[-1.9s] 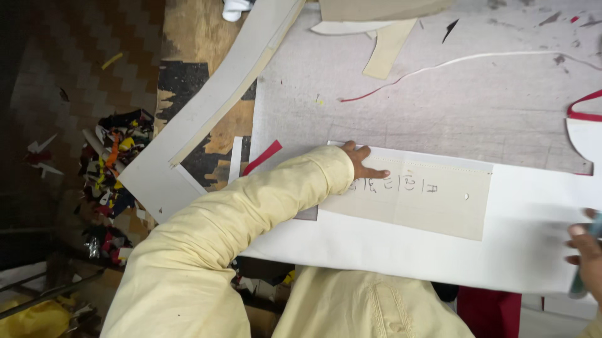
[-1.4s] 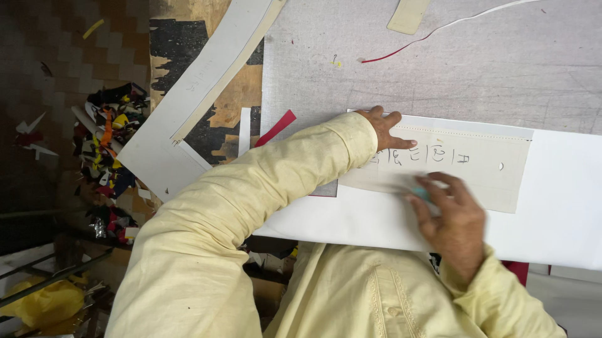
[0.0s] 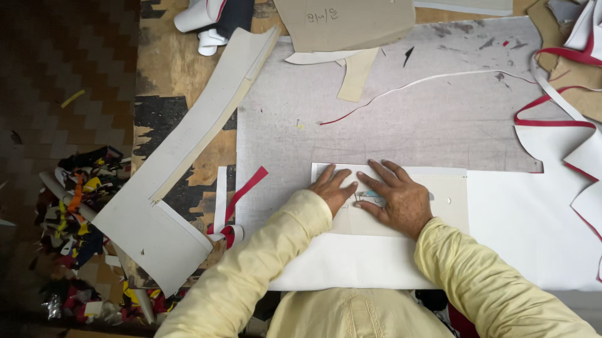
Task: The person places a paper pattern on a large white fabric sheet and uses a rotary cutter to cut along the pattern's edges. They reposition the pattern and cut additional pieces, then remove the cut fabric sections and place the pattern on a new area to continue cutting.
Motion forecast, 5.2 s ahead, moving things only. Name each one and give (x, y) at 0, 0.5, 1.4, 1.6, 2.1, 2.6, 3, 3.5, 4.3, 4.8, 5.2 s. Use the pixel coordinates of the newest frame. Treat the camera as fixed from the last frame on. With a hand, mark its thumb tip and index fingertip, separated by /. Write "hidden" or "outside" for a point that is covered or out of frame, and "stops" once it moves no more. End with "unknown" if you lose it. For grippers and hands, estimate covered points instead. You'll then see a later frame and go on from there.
teal utility knife: (378, 196) (376, 195) (374, 194) (377, 196) (469, 214) (466, 210) (478, 204) (351, 234) (361, 235) (441, 241) (524, 247)
left hand: (325, 209)/(354, 184) (325, 245)/(308, 234) (323, 225)/(316, 193) (328, 233)/(323, 192) (328, 235)/(323, 193) (324, 232)/(324, 194) (322, 220)/(357, 185) (318, 219)/(360, 186) (317, 217)/(362, 187) (321, 220)/(361, 187) (324, 221)/(360, 188)
right hand: (359, 204)/(363, 175) (357, 203)/(362, 174) (357, 205)/(362, 174) (363, 202)/(368, 174) (454, 208)/(464, 192) (453, 207)/(463, 193) (452, 216)/(463, 201) (343, 242)/(321, 230) (351, 244)/(336, 230) (435, 249)/(417, 231) (512, 255)/(490, 236)

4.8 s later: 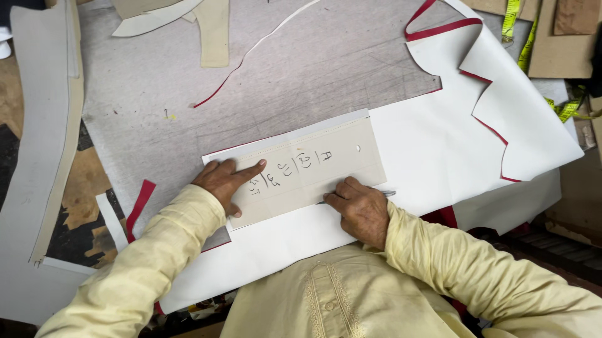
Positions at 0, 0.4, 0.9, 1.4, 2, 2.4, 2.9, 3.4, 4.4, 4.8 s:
teal utility knife: (356, 197) (432, 176) (461, 175) (426, 98) (442, 71) (428, 73) (451, 196) (418, 227) (407, 198) (403, 186)
left hand: (231, 216)/(265, 166) (236, 216)/(264, 166) (236, 219)/(256, 175) (308, 198)/(309, 168) (316, 200)/(317, 172) (315, 201)/(318, 174) (316, 203)/(319, 175) (315, 203)/(328, 147) (311, 201)/(328, 145) (306, 190)/(328, 144)
right hand: (352, 206)/(331, 195) (423, 187)/(401, 175) (451, 153)/(433, 157) (417, 94)/(415, 99) (402, 70)/(415, 78) (418, 66)/(415, 72) (441, 199)/(432, 170) (423, 217)/(407, 196) (412, 210)/(400, 185) (411, 198)/(399, 179)

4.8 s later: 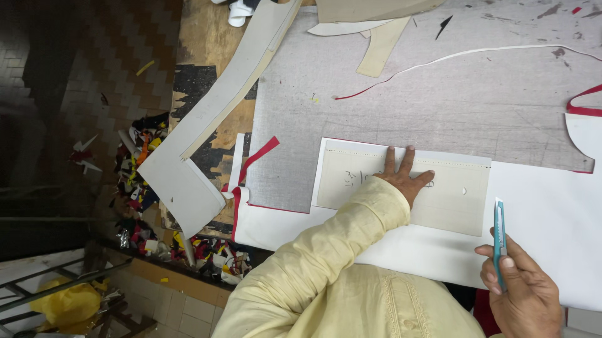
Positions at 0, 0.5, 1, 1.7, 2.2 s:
teal utility knife: (499, 244) (515, 256) (519, 215) (495, 186) (487, 258)
left hand: (396, 201)/(436, 171) (444, 231)/(450, 167) (452, 232)/(453, 168) (457, 232)/(467, 170) (459, 230)/(468, 169)
right hand: (504, 258)/(496, 236) (514, 275)/(517, 232) (513, 217)/(528, 196) (495, 186)/(501, 167) (484, 255)/(494, 236)

